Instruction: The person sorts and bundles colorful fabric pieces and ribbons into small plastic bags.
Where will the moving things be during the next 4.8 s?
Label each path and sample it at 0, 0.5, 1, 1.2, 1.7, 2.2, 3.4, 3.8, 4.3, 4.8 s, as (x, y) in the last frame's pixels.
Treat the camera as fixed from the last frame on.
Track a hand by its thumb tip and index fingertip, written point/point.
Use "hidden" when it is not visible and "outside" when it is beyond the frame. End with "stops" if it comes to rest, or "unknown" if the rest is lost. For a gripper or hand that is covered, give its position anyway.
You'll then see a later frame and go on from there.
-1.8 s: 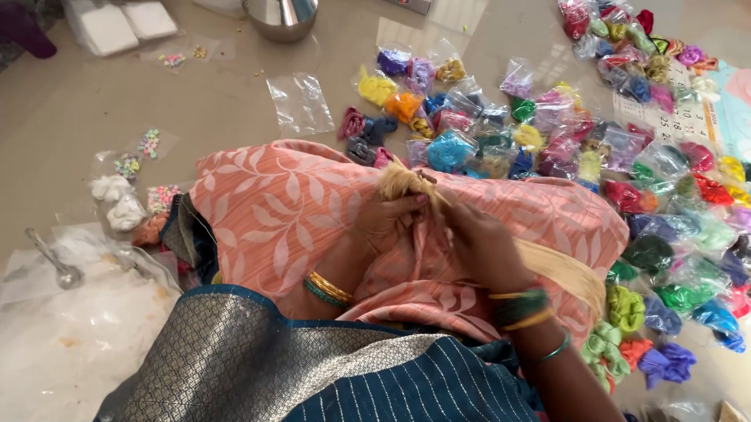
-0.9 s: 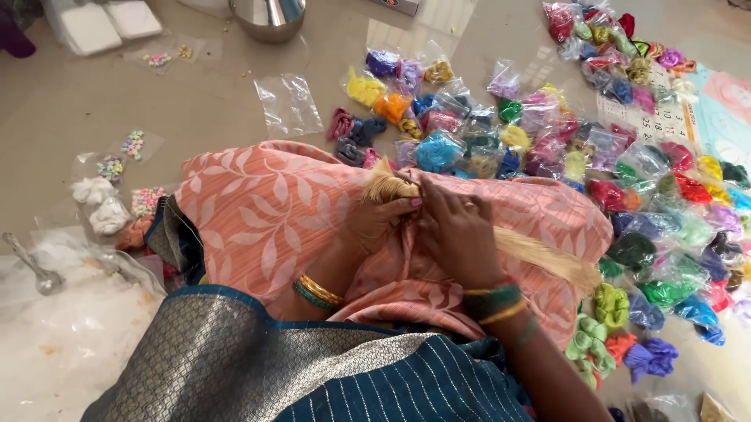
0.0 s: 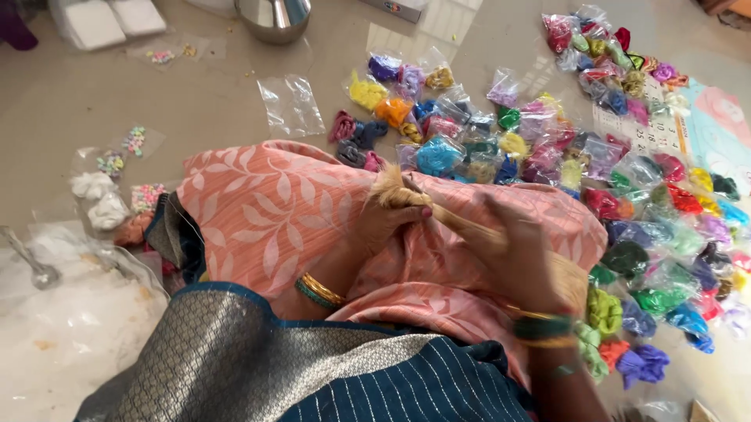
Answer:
beige thread skein: (475, 233) (481, 227) (484, 235) (498, 242) (489, 254) (533, 255) (457, 215) (483, 241) (505, 251) (487, 242)
left hand: (425, 210)/(427, 207) (407, 191)/(405, 193) (414, 195)/(414, 199) (415, 201)/(419, 203) (422, 214)/(412, 202) (425, 212)/(426, 203) (414, 198)/(415, 199) (407, 197)/(402, 203) (424, 215)/(427, 222) (412, 200)/(412, 203)
right hand: (465, 234)/(474, 202) (606, 274)/(600, 259) (534, 237)/(538, 206) (423, 215)/(429, 177) (593, 331)/(601, 308) (466, 202)/(467, 180) (478, 225)/(464, 200) (609, 328)/(620, 292) (429, 233)/(441, 190) (594, 300)/(598, 289)

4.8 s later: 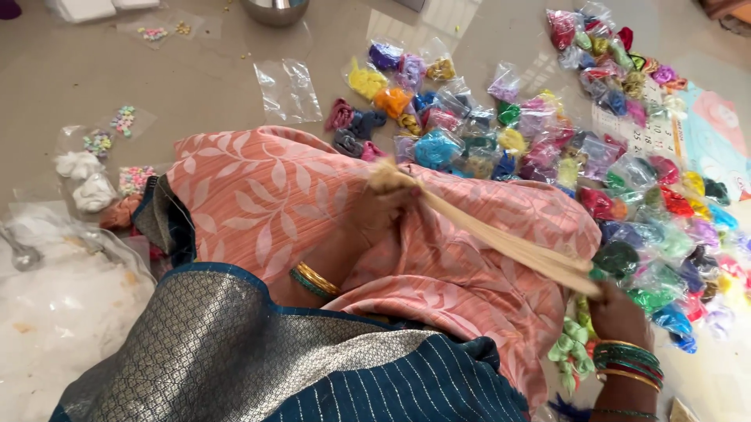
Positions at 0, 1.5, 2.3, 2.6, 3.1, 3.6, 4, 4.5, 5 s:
beige thread skein: (487, 234) (493, 226) (502, 241) (530, 256) (490, 229) (479, 230) (485, 212) (485, 238) (484, 218)
right hand: (590, 296)/(595, 286) (477, 239)/(495, 203) (613, 306)/(628, 272) (448, 226)/(472, 174) (592, 290)/(596, 256) (471, 235)/(489, 199) (544, 242)/(548, 216) (569, 245)/(582, 227) (509, 248)/(518, 216)

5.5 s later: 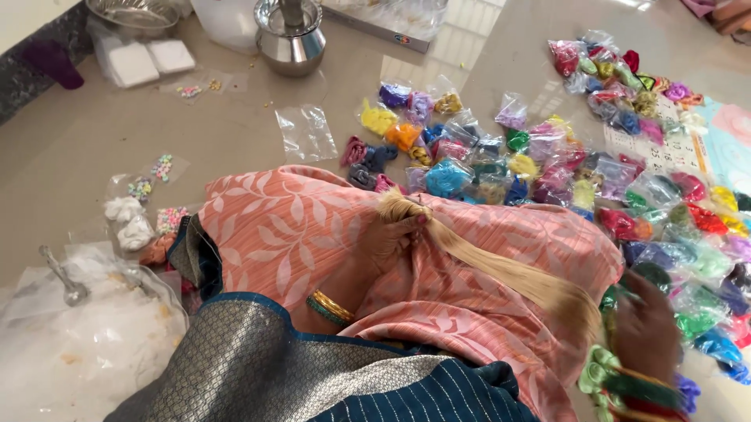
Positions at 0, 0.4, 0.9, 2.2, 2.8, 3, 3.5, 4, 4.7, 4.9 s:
beige thread skein: (499, 267) (514, 266) (489, 261) (497, 255) (489, 244) (501, 272) (488, 253) (504, 273) (489, 263) (495, 258)
left hand: (421, 217)/(420, 211) (422, 221)/(423, 220) (416, 214)/(416, 212) (425, 225)/(427, 221) (417, 215)/(417, 212) (424, 229)/(425, 223) (417, 212)/(416, 212) (429, 224)/(440, 220) (423, 222)/(422, 226) (419, 233)/(416, 241)
right hand: (622, 297)/(630, 274) (449, 247)/(445, 208) (617, 351)/(622, 329) (609, 259)/(609, 240) (585, 270)/(585, 263) (639, 315)/(639, 307) (481, 250)/(504, 214) (426, 235)/(430, 226) (636, 341)/(660, 314) (550, 246)/(565, 215)

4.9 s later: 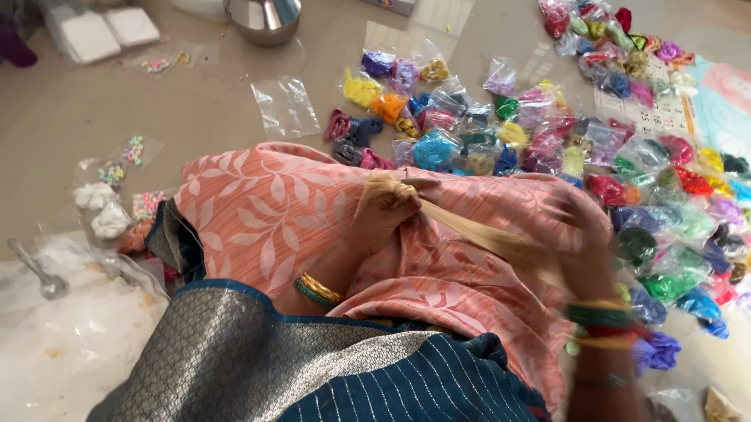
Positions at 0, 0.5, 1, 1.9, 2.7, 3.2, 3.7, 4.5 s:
beige thread skein: (483, 234) (478, 222) (481, 241) (479, 239) (475, 246) (505, 253) (476, 244) (478, 222)
left hand: (406, 211)/(403, 220) (408, 195)/(416, 189) (433, 221)/(438, 209) (417, 207)/(419, 204) (398, 195)/(407, 195) (411, 206)/(411, 202) (403, 190)/(408, 188) (403, 194)/(409, 185)
right hand: (538, 221)/(554, 189) (559, 258)/(568, 232) (480, 253)/(509, 203) (538, 236)/(555, 216) (603, 328)/(603, 309) (430, 228)/(435, 185) (599, 340)/(604, 328) (543, 259)/(549, 233)

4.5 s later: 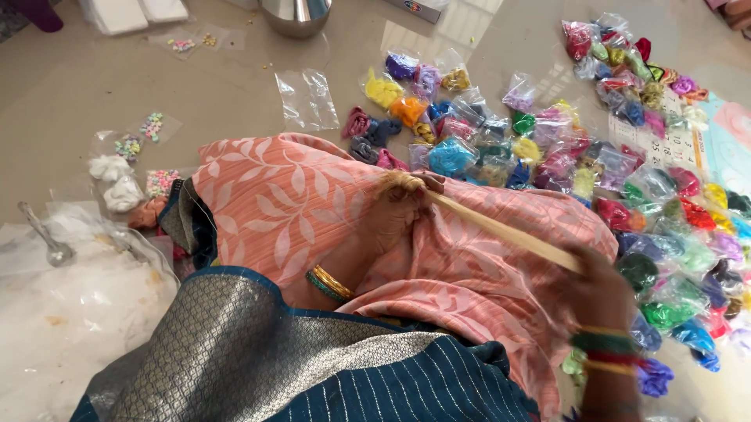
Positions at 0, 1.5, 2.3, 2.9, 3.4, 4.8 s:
beige thread skein: (499, 230) (505, 249) (506, 248) (536, 259) (495, 229) (467, 242)
left hand: (427, 196)/(434, 187) (434, 192)/(441, 184) (437, 195)/(439, 196) (431, 184)/(449, 186) (427, 181)/(442, 181) (407, 193)/(384, 171)

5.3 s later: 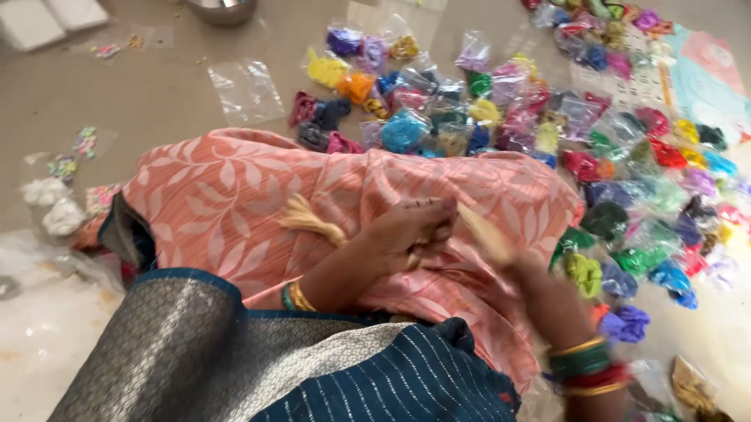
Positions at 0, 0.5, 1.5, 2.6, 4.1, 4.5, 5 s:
beige thread skein: (472, 223) (439, 243) (423, 247) (430, 241) (439, 250) (437, 254) (443, 258)
left hand: (447, 206)/(447, 224) (452, 258)/(463, 255) (434, 237)/(444, 246) (438, 246)/(446, 203) (439, 249)/(440, 231) (439, 243)/(446, 242) (432, 245)/(446, 254)
right hand: (517, 281)/(507, 270) (455, 229)/(455, 221) (443, 253)/(444, 249) (445, 258)/(438, 247) (452, 253)/(449, 243) (450, 255)/(456, 243) (453, 251)/(460, 241)

